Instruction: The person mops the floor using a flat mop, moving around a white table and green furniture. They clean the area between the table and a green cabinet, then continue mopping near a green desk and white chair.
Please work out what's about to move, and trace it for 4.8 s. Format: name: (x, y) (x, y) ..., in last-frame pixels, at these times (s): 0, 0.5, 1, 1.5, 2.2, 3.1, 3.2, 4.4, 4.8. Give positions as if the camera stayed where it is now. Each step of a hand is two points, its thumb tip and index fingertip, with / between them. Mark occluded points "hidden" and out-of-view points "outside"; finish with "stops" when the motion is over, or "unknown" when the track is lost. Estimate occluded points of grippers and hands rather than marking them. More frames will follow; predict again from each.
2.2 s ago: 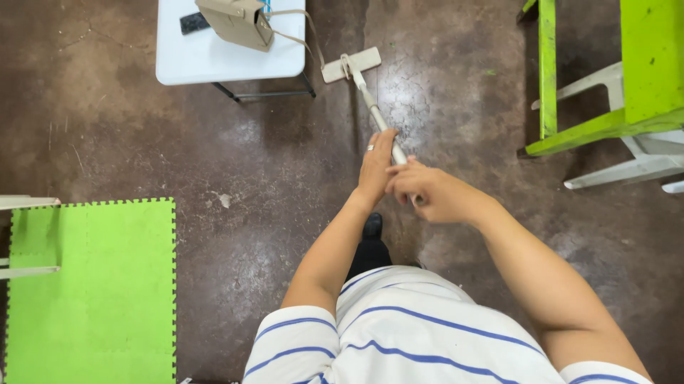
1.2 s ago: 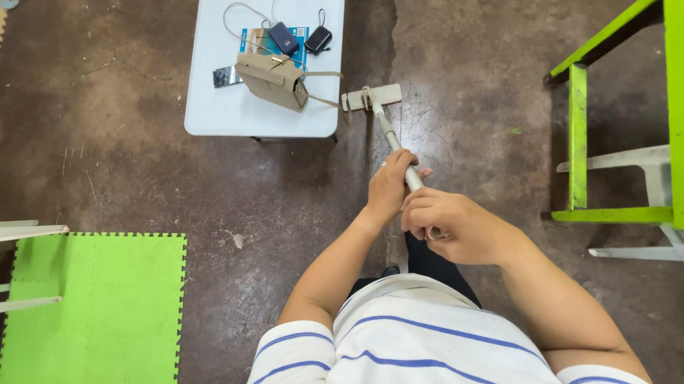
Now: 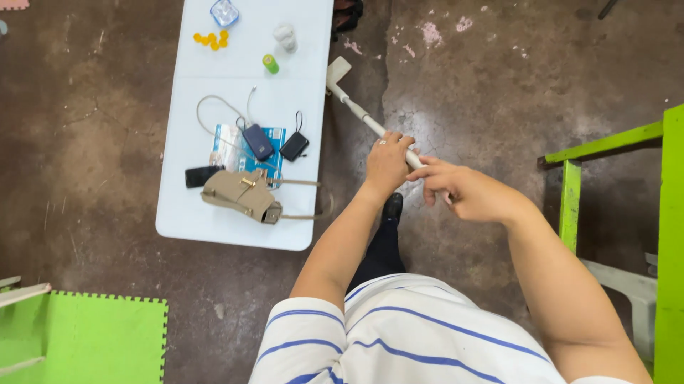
white flat mop with grey handle: (364, 116) (371, 42) (407, 14) outside outside outside outside outside outside
left hand: (417, 153)/(411, 144) (418, 68)/(404, 71) (447, 55)/(434, 57) outside outside outside outside outside outside
right hand: (452, 201)/(435, 204) (422, 89)/(429, 62) (488, 43)/(492, 37) outside outside outside outside outside outside

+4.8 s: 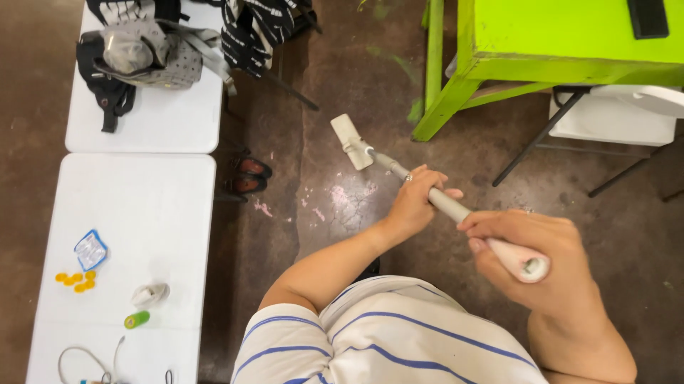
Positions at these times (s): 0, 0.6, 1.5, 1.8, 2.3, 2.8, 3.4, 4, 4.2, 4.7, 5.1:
white flat mop with grey handle: (399, 171) (437, 65) (403, 102) (418, 205) outside (427, 305) (524, 159) (668, 380) outside outside outside
left hand: (453, 194)/(440, 191) (460, 93)/(451, 92) (417, 124)/(414, 125) (401, 216)/(407, 213) (451, 374)/(459, 366) (420, 248)/(417, 249) (515, 129)/(517, 145) (608, 338)/(621, 348) outside (545, 339)/(545, 354) outside/(660, 167)
right hand: (475, 248)/(469, 231) (464, 112)/(468, 108) (431, 165)/(438, 159) (462, 331)/(478, 304) outside (509, 240)/(511, 229) (680, 167)/(679, 154) outside outside outside outside

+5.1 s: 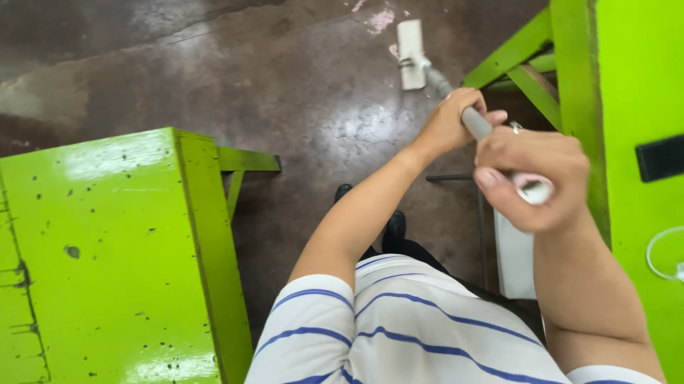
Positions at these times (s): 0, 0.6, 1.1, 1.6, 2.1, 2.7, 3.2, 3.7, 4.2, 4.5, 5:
white flat mop with grey handle: (441, 84) (417, 132) (232, 198) (303, 227) (471, 235) (367, 306) (354, 321) (482, 285) (464, 241) (399, 251) (422, 285)
left hand: (500, 122)/(476, 118) (443, 171)/(428, 174) (284, 205)/(275, 207) (365, 224)/(356, 229) (502, 254)/(483, 253) (390, 299)/(379, 303) (392, 285)/(379, 290) (509, 267)/(490, 270) (480, 250)/(465, 248) (427, 254)/(415, 254) (455, 285)/(438, 278)
right hand: (485, 174)/(487, 179) (381, 259)/(405, 263) (227, 319)/(253, 318) (346, 372)/(360, 377) outside outside outside outside outside outside outside

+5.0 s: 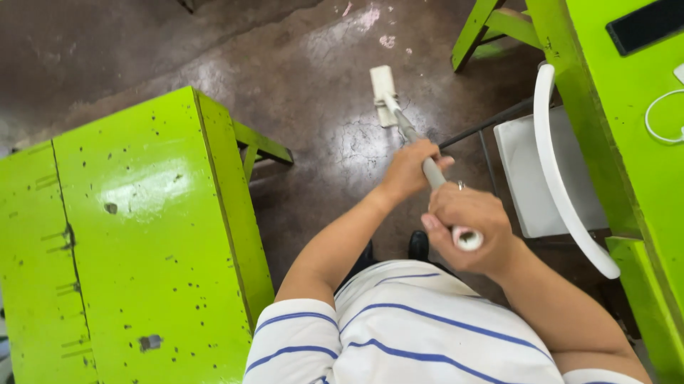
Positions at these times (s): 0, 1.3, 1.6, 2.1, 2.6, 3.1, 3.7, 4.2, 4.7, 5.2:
white flat mop with grey handle: (409, 131) (451, 108) (498, 50) (483, 66) (461, 99) (481, 85) (471, 83) (408, 127) (414, 119) (490, 91)
left hand: (450, 163)/(435, 164) (435, 177)/(445, 163) (428, 153)/(435, 143) (404, 155)/(413, 147) (434, 177)/(441, 172) (412, 173)/(418, 165) (425, 170)/(435, 166) (368, 125)/(398, 134) (353, 118)/(380, 128) (338, 124)/(361, 130)
right hand: (426, 214)/(442, 237) (429, 166)/(435, 180) (468, 95)/(472, 108) (427, 133)/(435, 138) (416, 178)/(426, 186) (437, 167)/(440, 160) (456, 172)/(449, 169) (335, 197)/(344, 207) (356, 124)/(356, 136) (431, 134)/(444, 124)

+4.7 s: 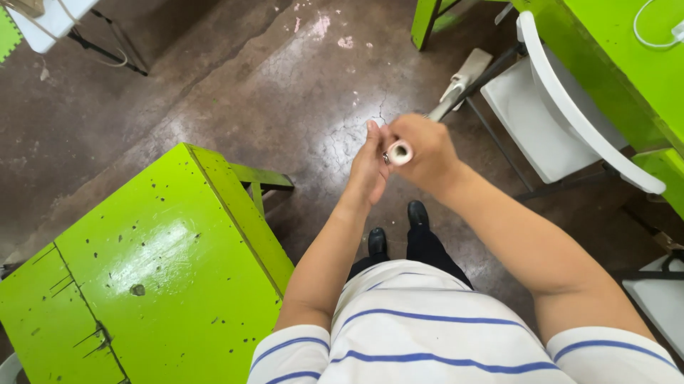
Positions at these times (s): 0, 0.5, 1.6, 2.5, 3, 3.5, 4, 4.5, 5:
white flat mop with grey handle: (446, 105) (487, 57) (423, 84) (405, 140) (429, 129) (486, 123) (463, 206) (459, 302) (426, 245)
left hand: (367, 125)/(395, 126) (355, 135)/(376, 134) (340, 99)/(337, 78) (388, 185)/(395, 175) (430, 179)/(446, 169) (484, 157)/(482, 161) (420, 203)/(418, 210) (259, 326)/(249, 299) (460, 307)/(456, 308)
right hand: (384, 128)/(389, 140) (439, 116)/(449, 102) (347, 110)/(348, 106) (386, 197)/(392, 198) (407, 209)/(410, 202) (436, 184)/(432, 172) (390, 216)/(381, 218) (297, 339)/(279, 334) (418, 303)/(416, 290)

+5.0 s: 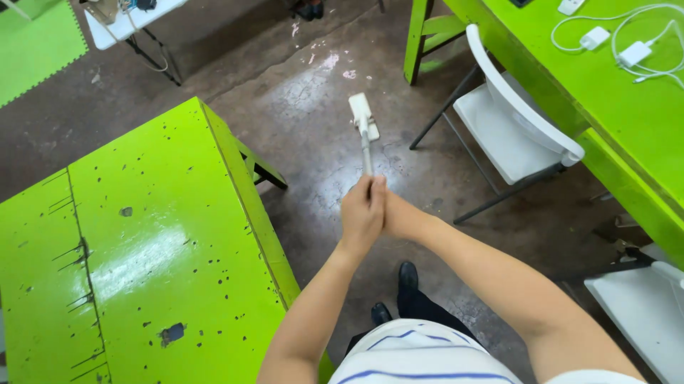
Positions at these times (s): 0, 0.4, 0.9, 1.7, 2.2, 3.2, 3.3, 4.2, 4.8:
white flat mop with grey handle: (367, 153) (411, 134) (398, 86) outside (410, 33) (419, 126) (415, 132) (356, 188) (409, 170)
left hand: (382, 180)/(382, 192) (435, 168)/(452, 170) (429, 136)/(423, 134) (407, 65)/(407, 41) (426, 92)/(417, 61) (446, 209)/(428, 181) (450, 213)/(435, 181) (423, 212)/(414, 217) (470, 185)/(453, 182)
right hand: (365, 229)/(364, 216) (461, 213)/(456, 213) (409, 153)/(414, 130) (399, 44)/(400, 33) (446, 96)/(437, 88) (471, 205)/(470, 180) (472, 216)/(465, 191) (436, 272)/(418, 216) (505, 224)/(520, 237)

